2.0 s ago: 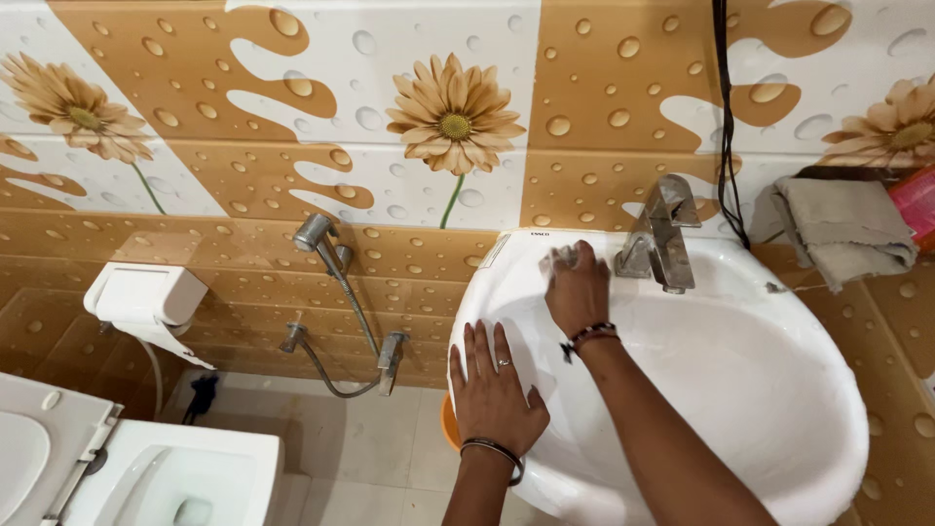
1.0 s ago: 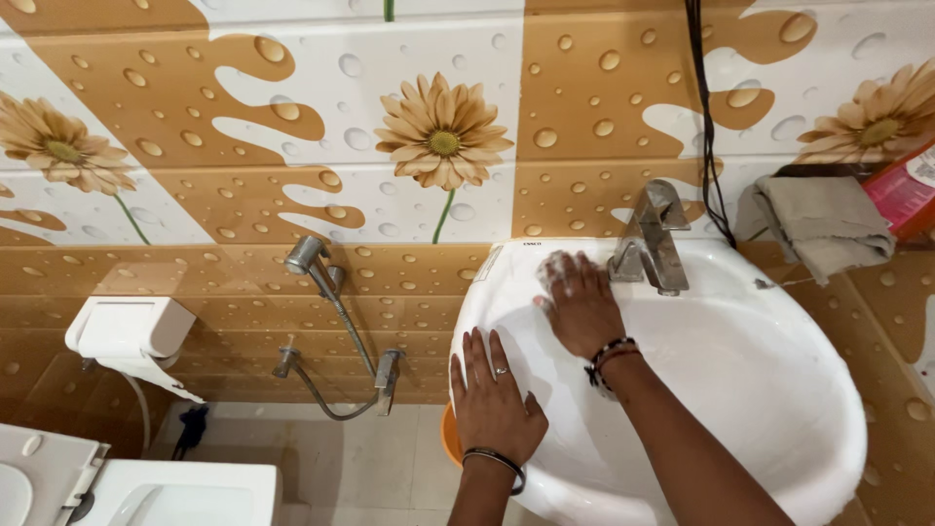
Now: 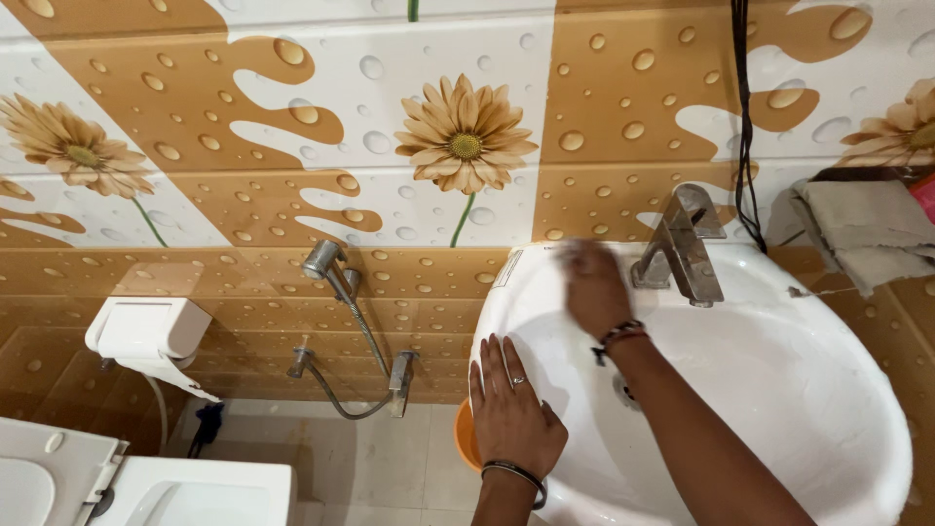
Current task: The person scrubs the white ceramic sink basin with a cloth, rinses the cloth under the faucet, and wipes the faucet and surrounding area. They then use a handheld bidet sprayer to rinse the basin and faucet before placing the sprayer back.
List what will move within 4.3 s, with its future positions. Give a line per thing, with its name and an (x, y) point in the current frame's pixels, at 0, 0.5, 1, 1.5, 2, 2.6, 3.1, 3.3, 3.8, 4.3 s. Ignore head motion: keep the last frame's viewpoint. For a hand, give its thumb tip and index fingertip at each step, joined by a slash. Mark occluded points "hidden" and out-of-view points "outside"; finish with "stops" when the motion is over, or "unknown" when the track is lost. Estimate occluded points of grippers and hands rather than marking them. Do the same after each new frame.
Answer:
small grey scrubbing cloth: (573, 259) (583, 256) (501, 280) (489, 321) (486, 307) (543, 300) (599, 343) (656, 351) (679, 342) (678, 332)
left hand: (539, 407)/(500, 341) (538, 403)/(495, 338) (523, 398)/(476, 337) (515, 396)/(463, 343) (516, 398)/(461, 348) (517, 399)/(468, 343) (525, 391)/(482, 339) (566, 347)/(550, 323) (689, 230)/(688, 243) (737, 216)/(715, 226)
right hand: (569, 267)/(566, 266) (571, 278)/(579, 247) (510, 306)/(495, 295) (488, 330)/(484, 326) (490, 318)/(489, 306) (565, 336)/(538, 293) (611, 353)/(587, 327) (670, 332)/(655, 322) (699, 325)/(685, 322) (678, 311)/(669, 308)

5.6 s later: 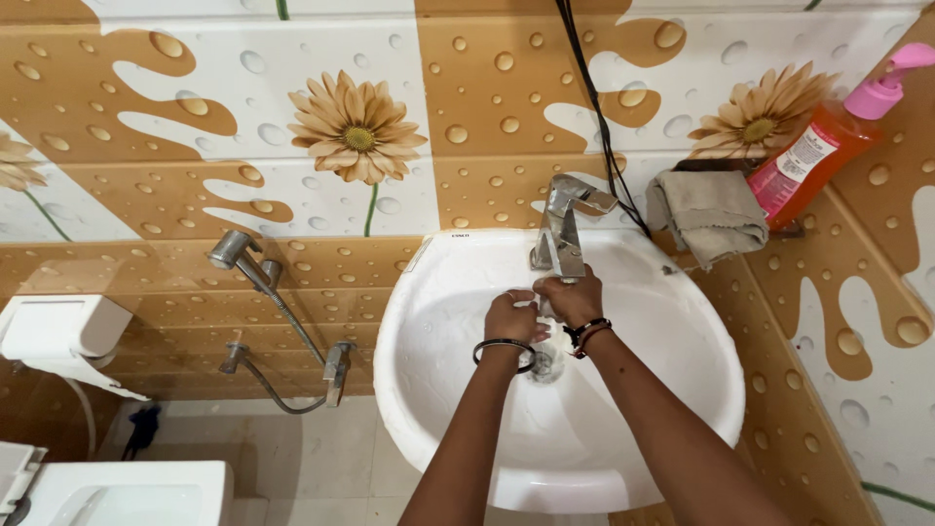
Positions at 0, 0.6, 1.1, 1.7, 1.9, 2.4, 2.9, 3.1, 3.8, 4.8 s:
small grey scrubbing cloth: (545, 307) hidden hidden (554, 305) (553, 296) (567, 324) (563, 321) (565, 326) (572, 333) (518, 317)
chrome faucet lever: (584, 194) (584, 194) (584, 194) (584, 194) (584, 194) (584, 194) (585, 190) (599, 196) (607, 192) (583, 186)
left hand: (533, 303)/(535, 298) (589, 279)/(582, 274) (567, 288)/(553, 285) (540, 254)/(546, 287) (552, 293)/(542, 293) (553, 316)/(565, 301) (595, 206)/(594, 197) (602, 196)/(594, 194) (622, 202)/(601, 191) (505, 301)/(513, 307)
right hand: (539, 281)/(555, 275) (586, 266)/(558, 274) (574, 283)/(549, 281) (551, 279)/(540, 285) (567, 287)/(555, 289) (566, 300)/(551, 295) (573, 288)/(564, 280) (575, 288)/(570, 280) (576, 287)/(570, 276) (565, 281)/(553, 269)

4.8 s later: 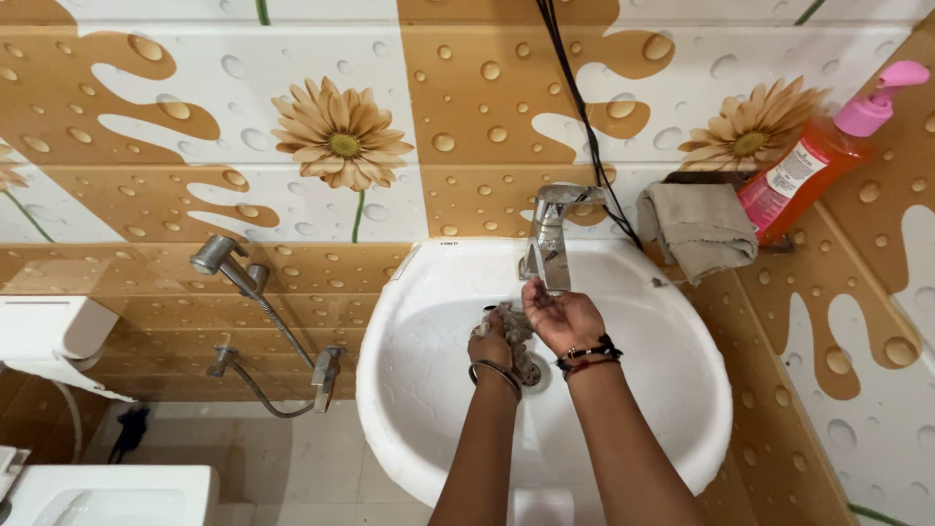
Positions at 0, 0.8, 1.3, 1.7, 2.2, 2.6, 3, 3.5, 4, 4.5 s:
small grey scrubbing cloth: (507, 327) (572, 296) (574, 287) (570, 285) (533, 316) (492, 345) (486, 353) (482, 358) (483, 356) (487, 351)
left hand: (495, 310)/(503, 317) (562, 293)/(557, 279) (545, 300)/(554, 285) (548, 304)/(550, 292) (515, 278)/(517, 291) (466, 314)/(474, 327) (461, 322)/(466, 332) (464, 330)/(467, 340) (470, 334)/(465, 338) (475, 332)/(465, 334)
right hand: (554, 292)/(543, 279) (600, 267)/(598, 262) (589, 295)/(600, 260) (568, 312)/(589, 262) (547, 327)/(538, 319) (546, 284)/(531, 270) (551, 269)/(511, 268) (546, 264)/(507, 261) (539, 262)/(503, 259) (524, 272)/(496, 269)

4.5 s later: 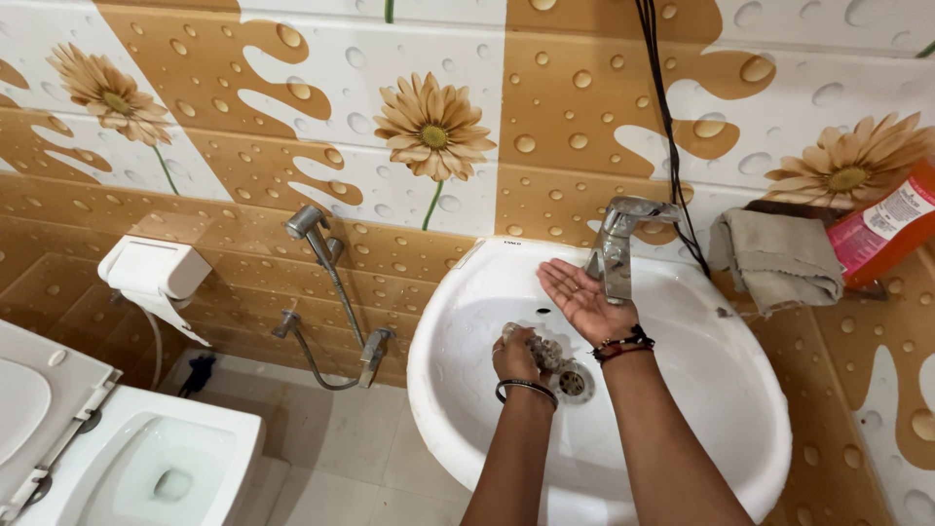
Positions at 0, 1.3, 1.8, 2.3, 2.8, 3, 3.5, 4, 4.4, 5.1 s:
small grey scrubbing cloth: (538, 349) (582, 336) (549, 261) (483, 266) (473, 253) (447, 298) (431, 306) (465, 275) (465, 387) (516, 382)
chrome faucet lever: (646, 210) (631, 218) stops
left hand: (530, 329)/(519, 329) (576, 304)/(577, 320) (490, 236)/(509, 242) (422, 317)/(425, 308) (429, 328)/(417, 311) (396, 324)/(408, 310) (383, 310)/(402, 300) (401, 319)/(409, 298) (386, 321)/(403, 296) (442, 325)/(443, 311)
right hand: (586, 279)/(559, 272) (634, 231)/(647, 252) (546, 264)/(559, 234) (503, 284)/(487, 258) (489, 269)/(474, 246) (474, 301)/(446, 286) (452, 316)/(421, 305) (481, 290)/(464, 267) (481, 399)/(453, 379) (529, 392)/(513, 360)

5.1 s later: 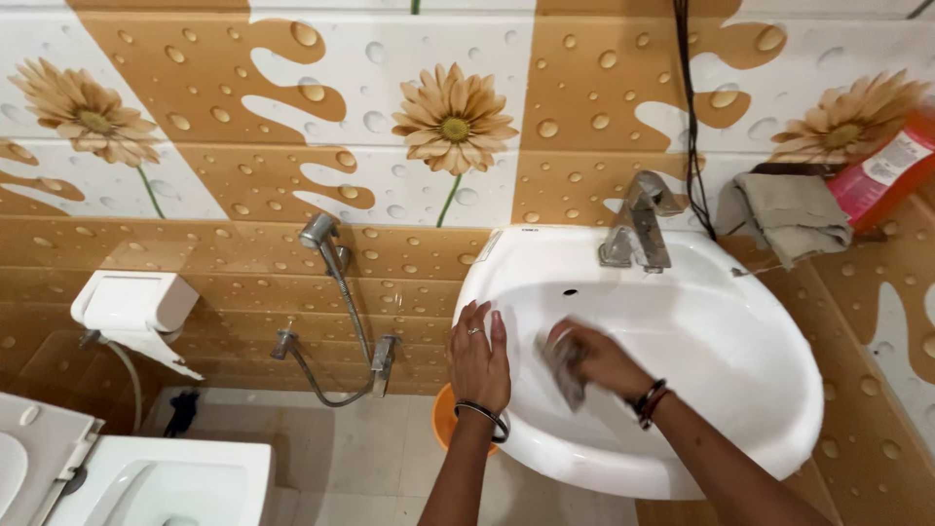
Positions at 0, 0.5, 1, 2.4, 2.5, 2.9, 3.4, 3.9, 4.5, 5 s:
small grey scrubbing cloth: (562, 367) (640, 302) (647, 315) (505, 264) (508, 283) (492, 265) (479, 266) (500, 411) (556, 428) (611, 439)
chrome faucet lever: (657, 193) (671, 191) (684, 186) (661, 189) stops
left hand: (496, 317)/(485, 304) (650, 235)/(666, 209) (717, 211)/(684, 206) (487, 356)/(462, 298) (489, 358)/(459, 297) (488, 358)/(457, 300) (468, 313)/(429, 295) (452, 341)/(465, 319) (536, 365)/(523, 364) (623, 398)/(595, 399)
right hand: (578, 375)/(556, 346) (653, 288)/(643, 276) (651, 308)/(641, 286) (532, 282)/(501, 268) (541, 285)/(509, 275) (516, 284)/(486, 276) (503, 285)/(467, 272) (505, 425)/(482, 406) (546, 444)/(554, 422) (716, 436)/(716, 439)

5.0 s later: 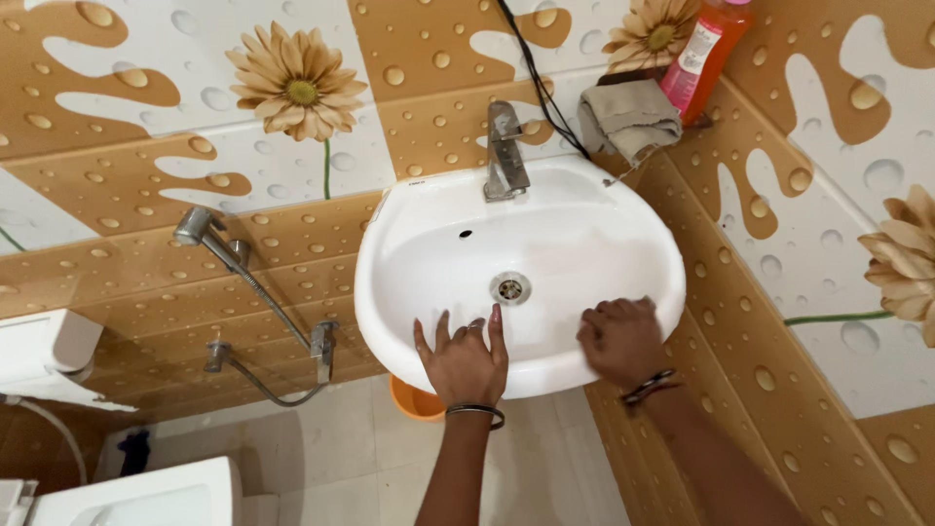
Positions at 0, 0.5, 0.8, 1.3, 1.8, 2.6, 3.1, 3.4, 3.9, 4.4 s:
small grey scrubbing cloth: (498, 356) (547, 354) (622, 309) (624, 302) (626, 296) (610, 258) (599, 288) (510, 352) (518, 349) (526, 345)
left hand: (493, 316)/(481, 326) (480, 317)/(458, 324) (494, 321)/(461, 324) (524, 316)/(482, 317) (531, 315)/(486, 316) (518, 310)/(481, 308) (440, 344)/(422, 319) (438, 332)/(421, 310) (421, 304)/(407, 283) (406, 307)/(385, 289)
right hand: (581, 329)/(585, 333) (541, 352)/(548, 350) (619, 312)/(617, 309) (565, 342)/(572, 341) (639, 297)/(619, 302) (620, 277)/(598, 245) (599, 307)/(586, 284) (495, 338)/(486, 315) (444, 359)/(443, 350) (516, 345)/(511, 331)

